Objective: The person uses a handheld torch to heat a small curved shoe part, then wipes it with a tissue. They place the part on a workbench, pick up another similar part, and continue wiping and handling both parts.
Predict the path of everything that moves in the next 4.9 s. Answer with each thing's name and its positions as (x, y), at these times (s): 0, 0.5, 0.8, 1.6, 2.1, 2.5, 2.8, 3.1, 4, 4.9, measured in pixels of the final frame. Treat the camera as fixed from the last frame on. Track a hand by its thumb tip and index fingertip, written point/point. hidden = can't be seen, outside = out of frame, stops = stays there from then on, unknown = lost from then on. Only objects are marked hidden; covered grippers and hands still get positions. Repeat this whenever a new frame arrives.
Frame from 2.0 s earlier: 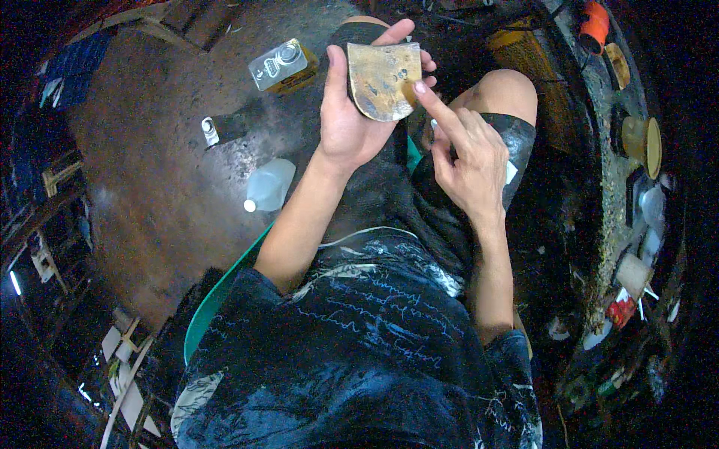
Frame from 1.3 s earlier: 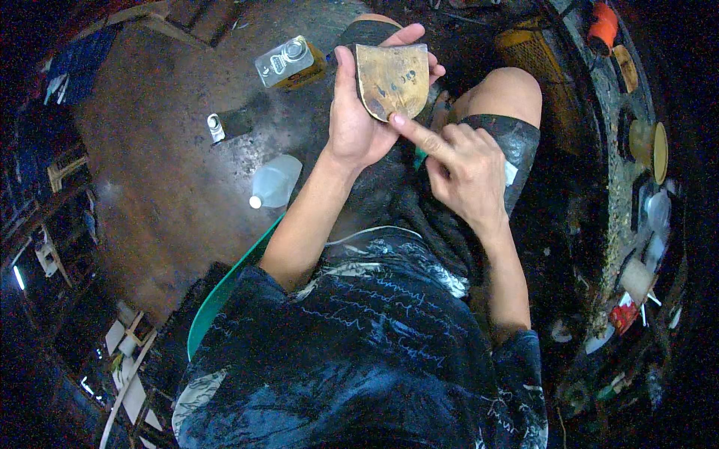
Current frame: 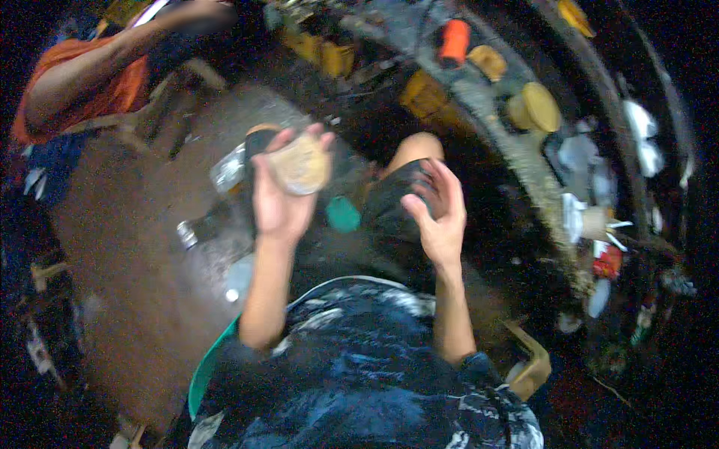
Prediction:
curved tan heel piece with markings: (300, 165) (371, 180) (393, 175) (393, 160) (349, 155) (362, 165) (351, 176) (341, 180) (335, 184) (348, 191)
left hand: (254, 155)/(290, 129) (291, 171)/(345, 129) (345, 166)/(347, 164) (339, 146)/(373, 153) (305, 138)/(350, 126) (319, 136)/(362, 121) (294, 148)/(346, 123) (276, 154)/(334, 122) (267, 162)/(330, 128) (277, 163)/(344, 131)
right hand: (416, 203)/(448, 173) (366, 217)/(396, 163) (412, 205)/(394, 169) (410, 160)/(395, 148) (419, 206)/(459, 197) (426, 204)/(452, 195) (429, 207)/(439, 190) (423, 202)/(413, 192) (322, 265)/(332, 213) (342, 266)/(356, 204)

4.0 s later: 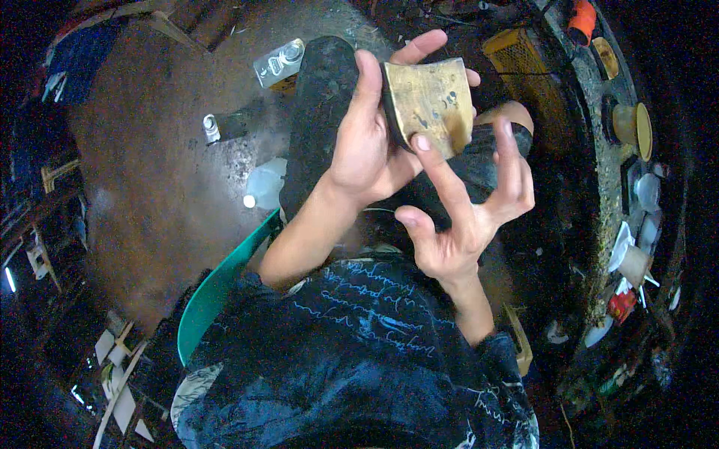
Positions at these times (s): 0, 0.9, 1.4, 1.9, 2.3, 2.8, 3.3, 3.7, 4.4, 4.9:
curved tan heel piece with markings: (429, 107) (443, 120) (443, 112) (422, 99) (473, 132) (538, 130) (563, 143) (454, 94) (525, 115) (533, 123)
left hand: (344, 50)/(439, 37) (359, 56)/(456, 48) (361, 52)/(452, 44) (333, 53)/(425, 24) (391, 83)/(436, 48) (407, 76)/(407, 65) (416, 79)/(411, 68) (400, 62)/(429, 79) (538, 126)/(531, 74) (533, 81)/(536, 73)
right hand: (387, 207)/(418, 141) (418, 218)/(458, 142) (398, 209)/(432, 138) (430, 182)/(517, 116) (517, 161)/(498, 128) (563, 172)/(553, 142) (578, 179)/(573, 151) (511, 128)/(499, 98) (533, 157)/(541, 126) (545, 172)/(544, 130)

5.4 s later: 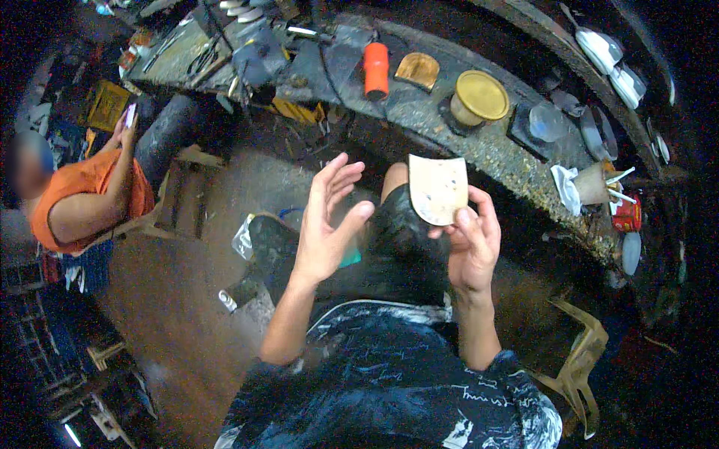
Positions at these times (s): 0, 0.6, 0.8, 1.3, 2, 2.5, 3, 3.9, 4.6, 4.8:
curved tan heel piece with markings: (437, 189) (501, 194) (503, 196) (503, 203) (497, 211) (552, 105) (483, 62) (470, 55) (469, 45) (469, 45)
curved amber heel piece: (417, 71) (415, 75) (421, 50) (436, 42) (530, 5) (453, 45) (438, 42) (435, 37) (436, 31) (436, 31)
left hand: (372, 202)/(344, 149) (399, 93)/(429, 61) (415, 69)/(428, 36) (423, 55)/(427, 33) (523, 25)/outside (433, 53)/(453, 27) (430, 47)/(429, 36) (437, 53)/(413, 35) (435, 131)/(432, 122) (377, 216)/(383, 211)
right hand: (460, 211)/(456, 184) (531, 206)/(521, 185) (530, 205)/(524, 188) (529, 217)/(521, 198) (524, 228)/(520, 204) (580, 127)/(574, 104) (493, 51)/(491, 43) (464, 70)/(477, 48) (507, 140)/(518, 128) (427, 220)/(432, 210)

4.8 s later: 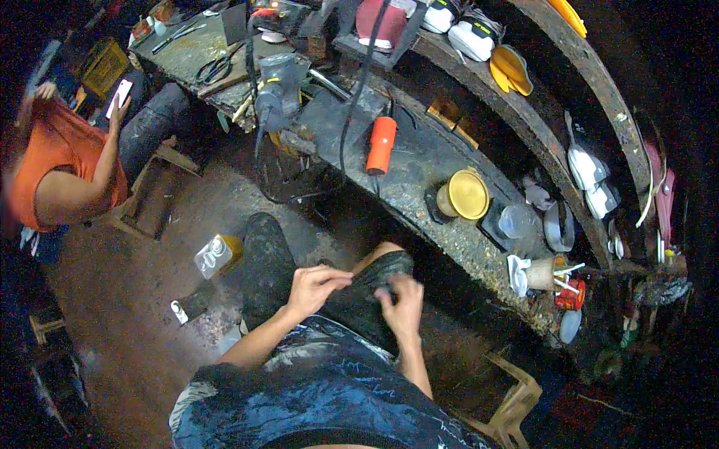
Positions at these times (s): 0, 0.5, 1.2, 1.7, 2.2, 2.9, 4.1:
orange handheld torch: (381, 145) (382, 129) (347, 119) (354, 132) stops
dark metal pliers: (395, 106) (395, 106) (395, 106) (395, 106) (395, 106) (395, 106) (352, 268)
left hand: (348, 276)/(354, 272) (325, 217)/(331, 224) (309, 231)/(317, 237) (311, 229)/(316, 236) (313, 231)/(317, 237) (312, 225)/(313, 247) (341, 248)/(346, 241)
right hand: (390, 285)/(396, 277) (365, 133)/(399, 135) (331, 129)/(367, 127) outside outside (387, 123)/(402, 124) (365, 250)/(367, 257)

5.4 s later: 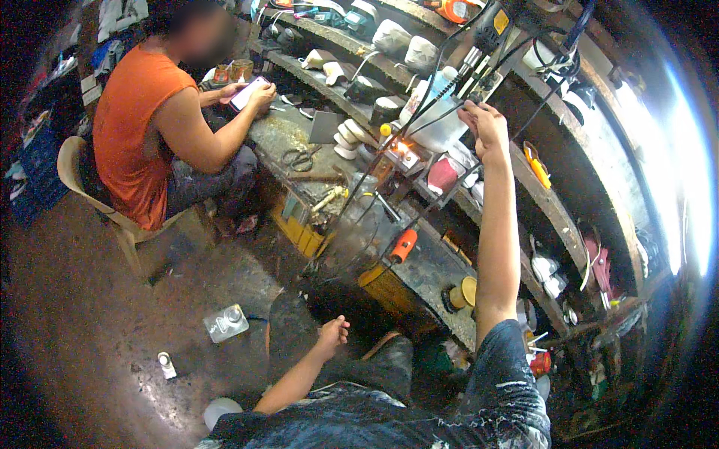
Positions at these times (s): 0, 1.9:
left hand: (341, 316)/(347, 326) (349, 329)/(341, 348)
right hand: (472, 99)/(469, 99) (426, 375)/(423, 372)

